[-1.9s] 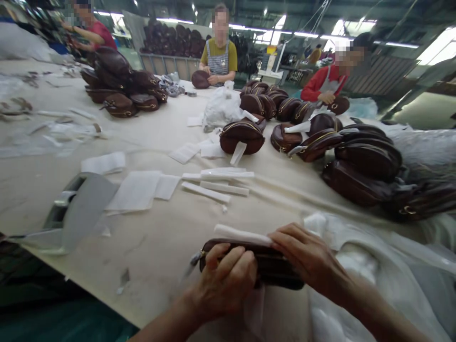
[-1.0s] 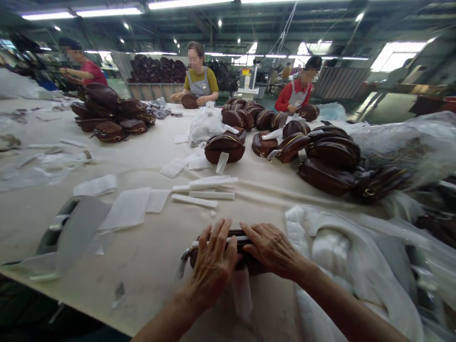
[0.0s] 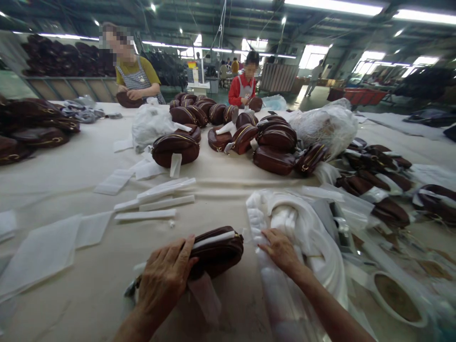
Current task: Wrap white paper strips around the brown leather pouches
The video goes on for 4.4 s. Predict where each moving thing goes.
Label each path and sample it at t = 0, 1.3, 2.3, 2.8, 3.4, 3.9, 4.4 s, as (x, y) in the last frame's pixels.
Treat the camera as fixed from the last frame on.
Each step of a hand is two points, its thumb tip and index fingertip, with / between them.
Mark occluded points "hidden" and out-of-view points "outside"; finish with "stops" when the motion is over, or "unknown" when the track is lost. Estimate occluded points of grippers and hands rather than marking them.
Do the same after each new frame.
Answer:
brown leather pouch: (198, 261) (203, 257) (193, 260) (196, 266) (200, 274) (185, 253) (190, 259)
narrow folded white strip: (196, 245) (198, 245) (190, 248) (194, 251) (195, 254) hidden hidden
wide white wrapping strip: (262, 242) (257, 243) (241, 234) (172, 234) (180, 240) (183, 213) (196, 220)
left hand: (191, 254)/(192, 237) (187, 254)/(191, 239) (191, 258)/(190, 238) (192, 265)/(188, 239) (187, 263)/(191, 244) (181, 221)/(181, 222) (192, 229)/(192, 229)
right hand: (261, 240)/(260, 235) (258, 227)/(256, 231) (234, 219)/(238, 224) (188, 237)/(186, 253) (195, 250)/(196, 253) (193, 305)/(198, 312) (236, 245)/(237, 245)

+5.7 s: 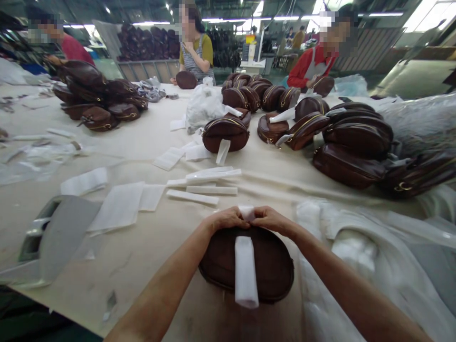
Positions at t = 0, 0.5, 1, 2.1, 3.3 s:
wide white wrapping strip: (247, 213) (246, 235) (247, 243) (245, 247) (243, 253)
left hand: (250, 229)/(244, 230) (241, 229)/(245, 229) (237, 228)/(241, 226) (224, 299)/(253, 273) (233, 284)/(251, 278)
right hand: (249, 224)/(248, 225) (243, 254)/(240, 258) (250, 288)/(237, 274) (245, 284)/(236, 272) outside

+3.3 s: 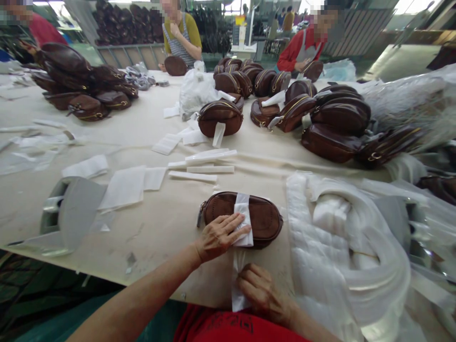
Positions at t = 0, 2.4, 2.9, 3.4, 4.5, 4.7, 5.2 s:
brown leather pouch: (242, 219) hidden (256, 213) stops
wide white wrapping strip: (242, 211) hidden (259, 206) stops
long white paper strip: hidden hidden hidden (348, 287) (256, 236) stops

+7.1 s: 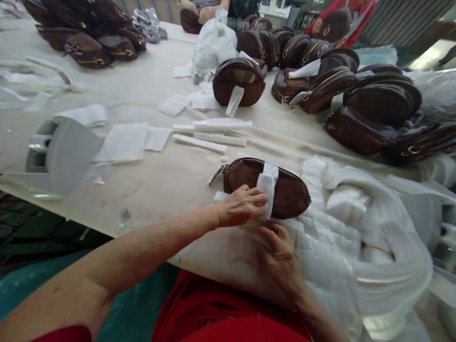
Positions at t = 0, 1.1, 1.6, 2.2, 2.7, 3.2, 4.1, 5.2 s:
left hand: (261, 213)/(264, 210) (252, 214)/(264, 213) (260, 212)/(262, 212) (269, 209)/(271, 201) (270, 208)/(273, 203) (270, 209)/(276, 206) (269, 210)/(272, 203) (268, 210)/(267, 206)
right hand: (267, 245)/(256, 232) (283, 202)/(270, 205) (268, 186)/(267, 194) (273, 178)/(274, 187) outside unknown

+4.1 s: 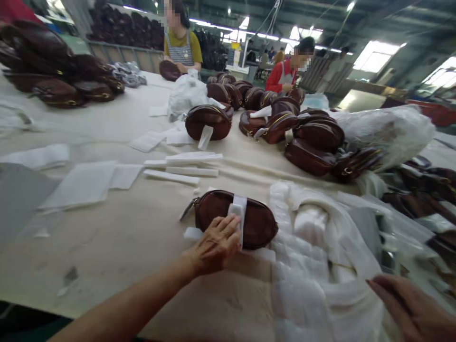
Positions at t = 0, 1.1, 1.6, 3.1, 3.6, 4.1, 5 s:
wide white wrapping strip: (238, 211) (234, 207) (233, 218) (234, 239) stops
hang tag with string: hidden hidden hidden outside outside (376, 231) (235, 250)
left hand: (238, 243)/(241, 234) (238, 243)/(237, 239) (229, 237)/(232, 233) unknown
right hand: (352, 286)/(350, 278) (242, 219)/(230, 215) (242, 198)/(243, 198) outside outside (404, 249)/(388, 237) (249, 253)/(247, 244)

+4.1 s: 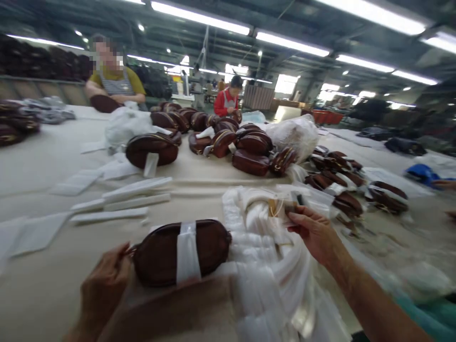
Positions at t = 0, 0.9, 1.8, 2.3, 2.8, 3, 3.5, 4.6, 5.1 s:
hang tag with string: (278, 208) (173, 268) (157, 336) (144, 323) (170, 250) (171, 247) hidden hidden hidden
left hand: (123, 252)/(125, 247) (125, 265)/(128, 273) (116, 330)/(125, 328) (119, 288)/(127, 285) (131, 258)/(139, 248) (132, 258)/(136, 244) (133, 262)/(137, 250) (104, 264)/(114, 250) (118, 259)/(120, 259)
right hand: (290, 215)/(286, 210) (189, 265)/(190, 257) (196, 305)/(186, 289) (130, 295)/(133, 296) (139, 237)/(141, 245) (141, 238)/(144, 247) (132, 249)/(138, 257) (131, 247)/(134, 254) (132, 248)/(133, 253)

